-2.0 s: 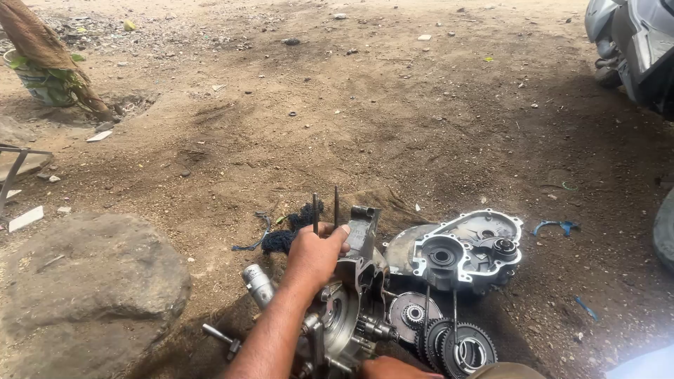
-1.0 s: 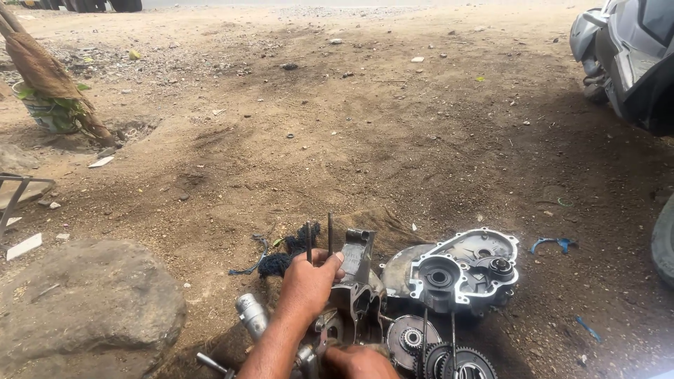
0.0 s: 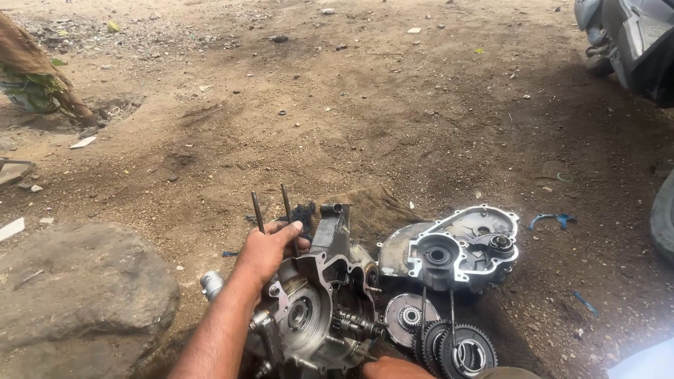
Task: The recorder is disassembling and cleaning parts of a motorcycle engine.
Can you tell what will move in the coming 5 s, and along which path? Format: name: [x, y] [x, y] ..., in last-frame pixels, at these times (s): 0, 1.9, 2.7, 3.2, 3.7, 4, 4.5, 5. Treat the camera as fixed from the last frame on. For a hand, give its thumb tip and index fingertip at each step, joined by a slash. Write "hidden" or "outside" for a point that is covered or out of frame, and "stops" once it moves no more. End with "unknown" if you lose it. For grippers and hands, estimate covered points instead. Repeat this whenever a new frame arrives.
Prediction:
engine crankcase half with gear shaft and two studs: [314, 300] [328, 298] [315, 290] [312, 290] [312, 294] [312, 294] [316, 297] [317, 298]
dirty khaki rag: hidden hidden hidden hidden hidden [360, 339] [373, 347] [384, 353]
left hand: [298, 225]/[302, 233] [330, 231]/[327, 239] [305, 223]/[307, 232] [295, 219]/[299, 229] [295, 220]/[298, 229] [295, 220]/[299, 229] [309, 223]/[311, 232] [306, 223]/[309, 231]

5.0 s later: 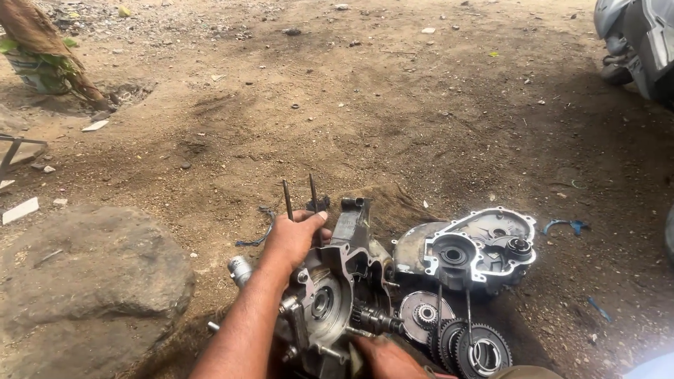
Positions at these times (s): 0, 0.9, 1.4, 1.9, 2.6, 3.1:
engine crankcase half with gear shaft and two studs: [333, 292] [327, 288] [324, 262] [327, 283] stops
dirty khaki rag: [392, 350] [383, 363] hidden hidden [398, 339] [396, 339]
left hand: [324, 216]/[326, 225] [309, 210]/[312, 216] [309, 212]/[306, 221] [318, 202]/[316, 209] [320, 207]/[315, 216] [320, 207]/[315, 217]
right hand: [365, 363]/[354, 333] [373, 366]/[365, 341] unknown

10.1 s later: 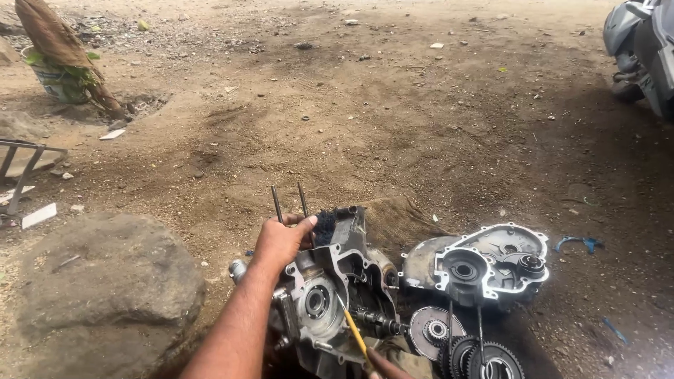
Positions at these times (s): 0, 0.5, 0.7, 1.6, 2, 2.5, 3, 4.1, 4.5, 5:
yellow-handled scraper blade: hidden [353, 321] [354, 337] [353, 327] [358, 338] [358, 340] [358, 326] [352, 332] [351, 318] [351, 319]

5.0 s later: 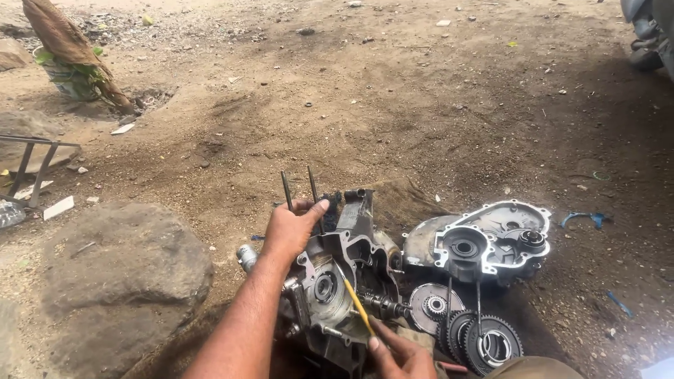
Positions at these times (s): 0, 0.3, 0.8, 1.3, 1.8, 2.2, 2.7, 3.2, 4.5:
yellow-handled scraper blade: [356, 300] [355, 298] [350, 319] [342, 311] [333, 316] [349, 306] [355, 305] [344, 304] [359, 300]
right hand: [373, 346]/[376, 325] [371, 341]/[372, 323] [363, 360]/[363, 338] [367, 354]/[369, 333] [357, 357]/[357, 338] [361, 354]/[363, 333] [366, 355]/[369, 332] [364, 348]/[363, 325] [372, 357]/[375, 337]

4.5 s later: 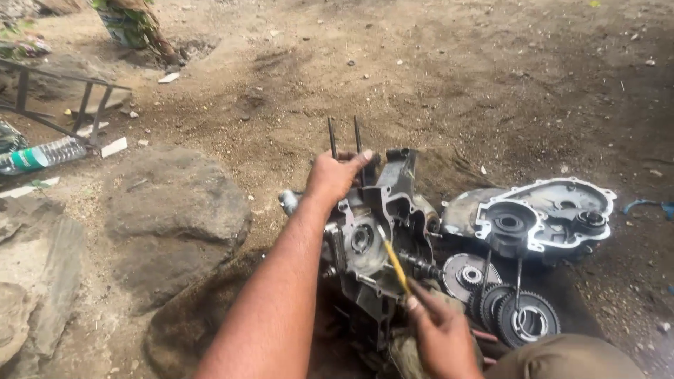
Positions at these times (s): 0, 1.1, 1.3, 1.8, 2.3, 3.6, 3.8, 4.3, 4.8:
yellow-handled scraper blade: [395, 263] [388, 265] [387, 263] [384, 261] [381, 265] [376, 278] [378, 276] [380, 276] [370, 282]
right hand: [403, 318]/[406, 301] [402, 307]/[404, 287] [402, 310]/[406, 288] [399, 309]/[401, 284] [395, 306]/[396, 285] [392, 322]/[395, 298] [394, 314]/[398, 292] [396, 319]/[398, 299] [388, 324]/[391, 302]

